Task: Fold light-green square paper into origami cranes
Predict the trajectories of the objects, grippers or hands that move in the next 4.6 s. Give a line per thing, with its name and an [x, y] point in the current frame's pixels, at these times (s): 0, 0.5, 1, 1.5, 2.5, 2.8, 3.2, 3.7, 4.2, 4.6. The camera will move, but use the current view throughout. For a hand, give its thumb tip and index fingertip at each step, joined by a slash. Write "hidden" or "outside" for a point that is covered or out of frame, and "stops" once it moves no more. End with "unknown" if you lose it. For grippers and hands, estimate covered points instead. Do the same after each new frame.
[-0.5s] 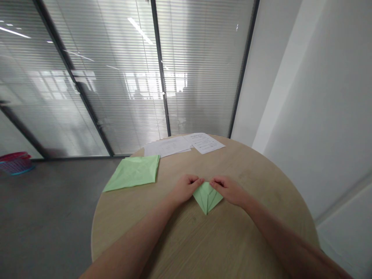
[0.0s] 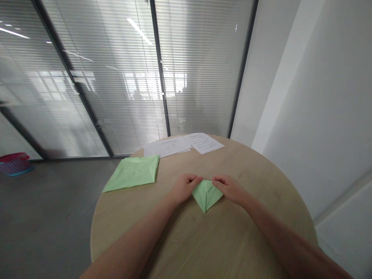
left hand: [203, 178]/[194, 189] [203, 177]/[194, 189] [203, 178]/[195, 189] [202, 178]/[195, 189] [200, 176]/[198, 185] [199, 176]/[197, 183] [200, 176]/[198, 181] [198, 177]/[196, 179] stops

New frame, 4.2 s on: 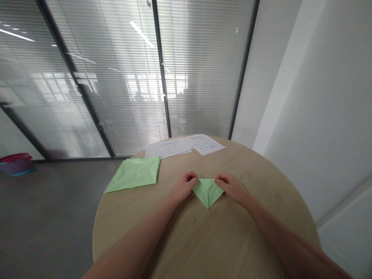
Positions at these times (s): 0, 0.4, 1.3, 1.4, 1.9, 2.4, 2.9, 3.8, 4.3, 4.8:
partly folded light-green origami paper: [208, 191] [207, 190] [206, 188] [206, 187] [210, 185] [210, 185] [210, 184] [209, 180] stops
left hand: [198, 180]/[197, 182] [198, 180]/[196, 182] [198, 176]/[195, 179] [198, 176]/[195, 179] [201, 176]/[200, 175] [203, 179]/[199, 181] [203, 190]/[207, 173] stops
right hand: [214, 181]/[217, 187] [213, 181]/[215, 186] [213, 177]/[212, 184] [213, 177]/[212, 185] [216, 174]/[215, 183] [215, 173]/[215, 182] [216, 171]/[213, 178] [212, 181]/[211, 165] stops

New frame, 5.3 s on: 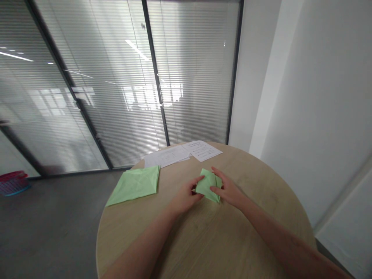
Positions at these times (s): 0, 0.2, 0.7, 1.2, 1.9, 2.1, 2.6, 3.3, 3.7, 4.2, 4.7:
partly folded light-green origami paper: [209, 184] [209, 184] [206, 184] [207, 185] [204, 190] [203, 190] [211, 190] [214, 187] [208, 188] [208, 193] [208, 201]
left hand: [204, 195]/[205, 177] [204, 195]/[205, 177] [198, 192]/[202, 175] [198, 189]/[202, 174] [197, 186]/[200, 185] [198, 181]/[198, 183] [200, 194]/[205, 185] [207, 187]/[210, 181] [204, 181]/[202, 178] [206, 184]/[206, 180] [204, 187]/[201, 191]
right hand: [212, 187]/[211, 168] [214, 188]/[210, 169] [215, 187]/[210, 169] [217, 184]/[209, 175] [211, 191]/[206, 182] [210, 186]/[204, 181] [217, 185]/[211, 180] [217, 177]/[215, 178] [217, 177]/[209, 177] [209, 184]/[205, 179] [206, 190]/[210, 192]

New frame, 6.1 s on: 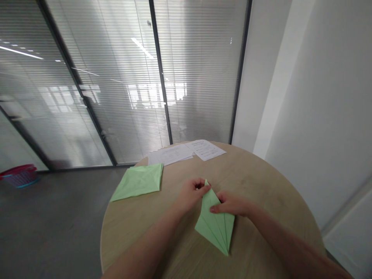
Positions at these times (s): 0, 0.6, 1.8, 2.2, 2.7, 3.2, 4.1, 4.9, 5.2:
partly folded light-green origami paper: [215, 219] [217, 223] [222, 226] [225, 228] [225, 228] [224, 227] [211, 196] [213, 184] [214, 187]
left hand: [211, 186]/[209, 189] [207, 182]/[206, 181] [206, 187]/[206, 187] [206, 188]/[206, 184] [203, 191]/[203, 188] [209, 186]/[203, 185] [207, 186]/[201, 194] [205, 186]/[203, 184] [209, 190]/[212, 186]
right hand: [210, 213]/[210, 216] [211, 215]/[212, 219] [215, 220]/[214, 222] [217, 221]/[215, 222] [217, 221]/[215, 222] [216, 220]/[215, 222] [210, 193]/[209, 195] [216, 177]/[213, 184] [217, 177]/[216, 187]

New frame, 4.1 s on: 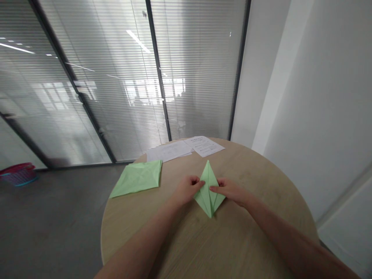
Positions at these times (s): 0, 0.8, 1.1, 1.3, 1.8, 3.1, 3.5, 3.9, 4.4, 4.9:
partly folded light-green origami paper: [209, 191] [212, 180] [212, 182] [212, 184] [205, 173] [202, 178] [205, 178] [204, 175] [207, 173] [202, 175]
left hand: [205, 182]/[199, 190] [204, 182]/[201, 180] [207, 185]/[210, 181] [209, 189]/[212, 176] [202, 179]/[203, 172] [199, 174]/[202, 173] [200, 176]/[203, 173] [201, 176]/[203, 175] [201, 171]/[207, 172] [197, 173]/[200, 171]
right hand: [208, 189]/[207, 190] [215, 172]/[212, 180] [215, 173]/[214, 182] [213, 175]/[215, 184] [213, 177]/[209, 181] [206, 191]/[210, 192] [206, 189]/[205, 182] [210, 183]/[209, 178] [217, 182]/[212, 182] [205, 193]/[205, 180]

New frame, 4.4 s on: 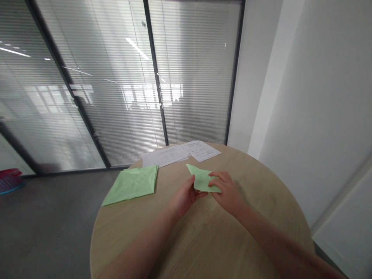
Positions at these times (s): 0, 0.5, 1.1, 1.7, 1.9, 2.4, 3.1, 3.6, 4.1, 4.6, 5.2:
partly folded light-green origami paper: [204, 179] [198, 181] [203, 184] [202, 185] [202, 187] [204, 188] [200, 186] [202, 187] [205, 188] [204, 188] [202, 187]
left hand: [197, 176]/[204, 177] [194, 179]/[197, 177] [201, 182]/[202, 180] [202, 182]/[203, 180] [205, 184]/[205, 183] [208, 186]/[208, 185] [202, 182]/[203, 185] [202, 180]/[202, 185] [204, 185]/[204, 187] [202, 183]/[203, 183] [200, 182]/[201, 181]
right hand: [214, 188]/[208, 188] [202, 200]/[201, 186] [211, 181]/[217, 178] [212, 179]/[213, 184] [209, 185]/[211, 187] [208, 185]/[212, 179] [205, 186]/[208, 187] [206, 184]/[211, 190] [208, 182]/[211, 187] [211, 179]/[211, 182] [209, 185]/[207, 178]

